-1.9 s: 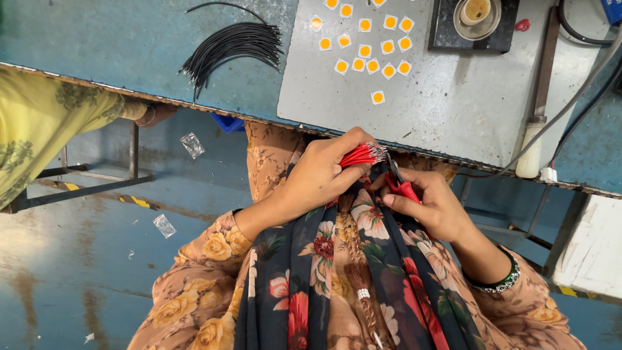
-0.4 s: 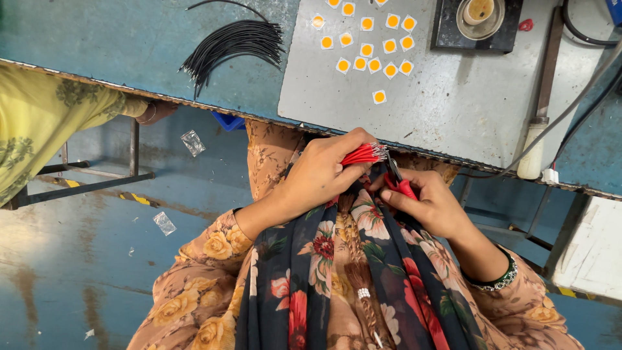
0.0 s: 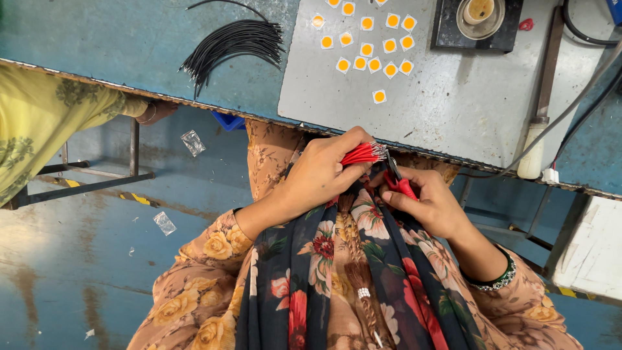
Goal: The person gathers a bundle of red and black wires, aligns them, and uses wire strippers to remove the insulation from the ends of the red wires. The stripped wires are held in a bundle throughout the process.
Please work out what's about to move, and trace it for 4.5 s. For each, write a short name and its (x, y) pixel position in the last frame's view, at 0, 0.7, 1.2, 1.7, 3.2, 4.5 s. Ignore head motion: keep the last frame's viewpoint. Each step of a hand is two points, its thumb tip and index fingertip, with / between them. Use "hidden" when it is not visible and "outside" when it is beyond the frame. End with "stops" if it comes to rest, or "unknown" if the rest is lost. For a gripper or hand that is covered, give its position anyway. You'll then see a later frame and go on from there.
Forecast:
red-handled wire strippers: (398, 180) (398, 178) (432, 152) (400, 164) (402, 170) (409, 164)
left hand: (367, 164)/(367, 147) (370, 167)/(366, 146) (376, 165)/(371, 147) (374, 157)/(372, 156) (377, 166)/(377, 158) (375, 166)/(379, 161)
right hand: (385, 195)/(376, 189) (385, 185)/(381, 180) (410, 161)/(405, 135) (393, 174)/(388, 138) (399, 182)/(389, 152) (411, 175)/(392, 148)

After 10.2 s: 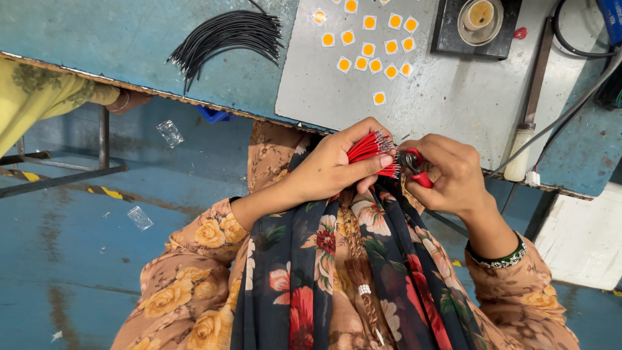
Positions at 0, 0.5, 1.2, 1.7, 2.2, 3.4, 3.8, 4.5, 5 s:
red-handled wire strippers: (414, 166) (413, 168) (423, 159) (418, 160) (418, 161) (426, 156) (419, 161) stops
left hand: (388, 162)/(389, 153) (389, 163)/(390, 154) (385, 156)/(386, 147) (387, 158)/(388, 150) (389, 159)/(390, 152) (385, 152)/(382, 143) (386, 154)/(385, 141) (387, 164)/(383, 163) (388, 164)/(386, 162)
right hand: (411, 177)/(404, 149) (409, 178)/(402, 150) (419, 167)/(406, 142) (413, 169)/(405, 141) (413, 171)/(403, 145) (424, 168)/(415, 135) (419, 174)/(413, 146) (416, 163)/(414, 138) (417, 166)/(413, 143)

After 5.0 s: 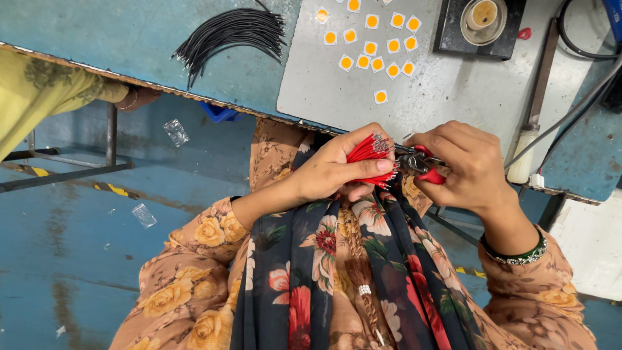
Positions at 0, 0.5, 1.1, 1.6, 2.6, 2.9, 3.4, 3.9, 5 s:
left hand: (388, 164)/(386, 163) (388, 165)/(391, 162) (388, 165)/(387, 158) (389, 167)/(386, 164) (388, 168)/(388, 163) (386, 163)/(384, 155) (386, 161)/(387, 158) (388, 165)/(395, 157) (391, 166)/(397, 155)

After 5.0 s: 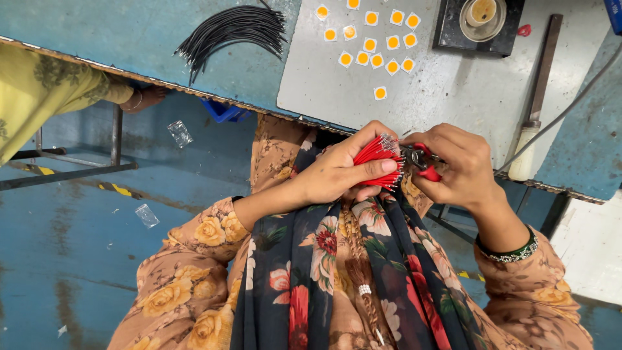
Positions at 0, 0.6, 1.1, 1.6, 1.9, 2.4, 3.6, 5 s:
red-handled wire strippers: (421, 161) (422, 163) (423, 161) (423, 163) (427, 162) (441, 153) (429, 159) (422, 190)
right hand: (416, 168)/(408, 141) (419, 169)/(409, 146) (421, 169)/(412, 146) (423, 171)/(412, 147) (424, 166)/(415, 148) (430, 158)/(420, 136) (422, 162)/(418, 146) (406, 204)/(413, 187)

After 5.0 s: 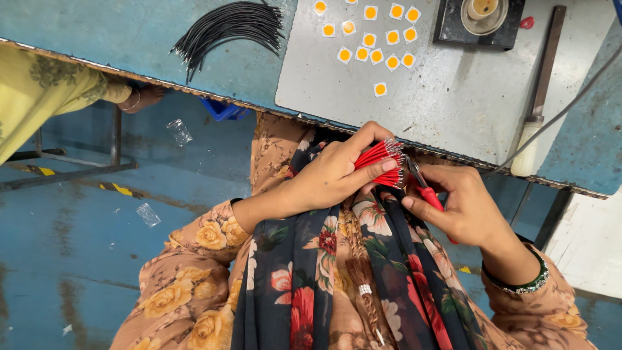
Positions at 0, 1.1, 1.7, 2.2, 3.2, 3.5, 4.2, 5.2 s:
right hand: (406, 203)/(414, 186) (405, 203)/(411, 189) (401, 202)/(408, 190) (400, 203)/(408, 188) (402, 207)/(399, 195) stops

